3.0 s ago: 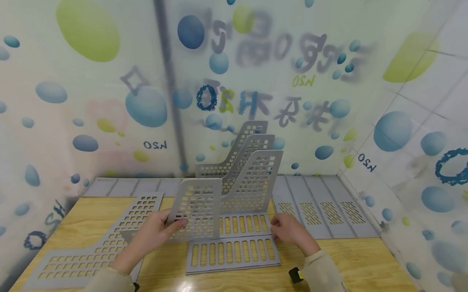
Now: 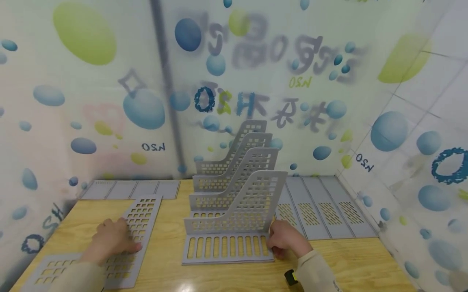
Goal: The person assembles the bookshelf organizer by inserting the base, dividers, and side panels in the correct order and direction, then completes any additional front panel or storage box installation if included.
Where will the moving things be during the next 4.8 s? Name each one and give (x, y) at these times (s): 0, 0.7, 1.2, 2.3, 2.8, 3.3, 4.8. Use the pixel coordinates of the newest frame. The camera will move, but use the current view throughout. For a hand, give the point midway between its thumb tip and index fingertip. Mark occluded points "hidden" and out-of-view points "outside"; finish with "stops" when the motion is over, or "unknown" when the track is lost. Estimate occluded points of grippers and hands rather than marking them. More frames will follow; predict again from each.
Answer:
gray perforated side panel: hidden (142, 229) (151, 227) (169, 234) (169, 237) (214, 239) (250, 239)
right hand: (269, 247) (269, 248) (268, 247) (269, 254) (269, 255) (267, 256) (269, 263)

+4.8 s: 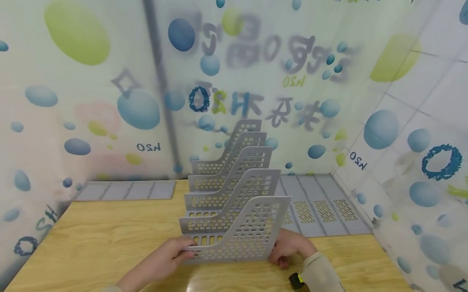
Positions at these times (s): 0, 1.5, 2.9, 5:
gray perforated divider panel: (240, 200) (237, 206) (197, 221) (197, 223)
gray perforated side panel: (245, 237) (248, 239) (199, 260) (200, 261)
gray file organizer with slotted base: (230, 195) (228, 201) (201, 206) (201, 209)
large gray vented back panel: (314, 204) (314, 204) (314, 204) (305, 214)
left hand: (192, 256) (175, 229) (159, 193) (164, 179)
right hand: (265, 260) (274, 184) (258, 230) (313, 224)

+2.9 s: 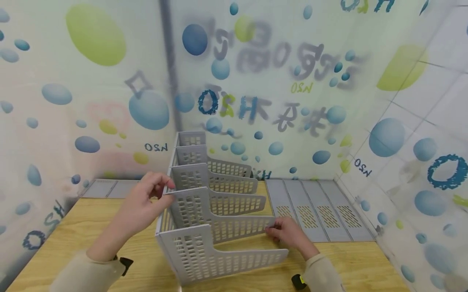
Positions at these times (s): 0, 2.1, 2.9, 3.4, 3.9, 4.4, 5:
gray perforated divider panel: (208, 221) (207, 222) (207, 222) (207, 222) (200, 222) (201, 223) (194, 225)
gray perforated side panel: (208, 260) (209, 261) (209, 261) (209, 261) (202, 260) (203, 261) (188, 261)
gray file organizer with slotted base: (208, 207) (210, 209) (207, 208) (206, 208) (202, 207) (203, 209) (199, 209)
large gray vented back panel: (314, 209) (310, 218) (309, 219) (307, 221) (312, 231) (305, 233) (294, 227)
left hand: (169, 192) (174, 178) (167, 179) (167, 179) (159, 181) (164, 180) (161, 177)
right hand: (262, 232) (316, 229) (309, 239) (306, 235) (293, 242) (288, 227) (274, 222)

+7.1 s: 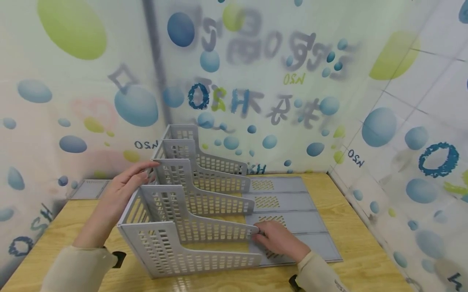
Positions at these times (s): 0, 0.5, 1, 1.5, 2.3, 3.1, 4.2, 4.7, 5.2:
gray perforated divider panel: (187, 220) (188, 219) (177, 228) stops
gray file organizer with slotted base: (190, 203) (191, 203) (191, 203) (191, 203) (188, 211) (188, 211) (183, 214) stops
left hand: (148, 167) (150, 167) (149, 168) (149, 169) (143, 177) (144, 177) (139, 181) stops
right hand: (250, 238) (253, 235) (249, 211) (250, 208) (250, 214) (244, 200) (242, 187) stops

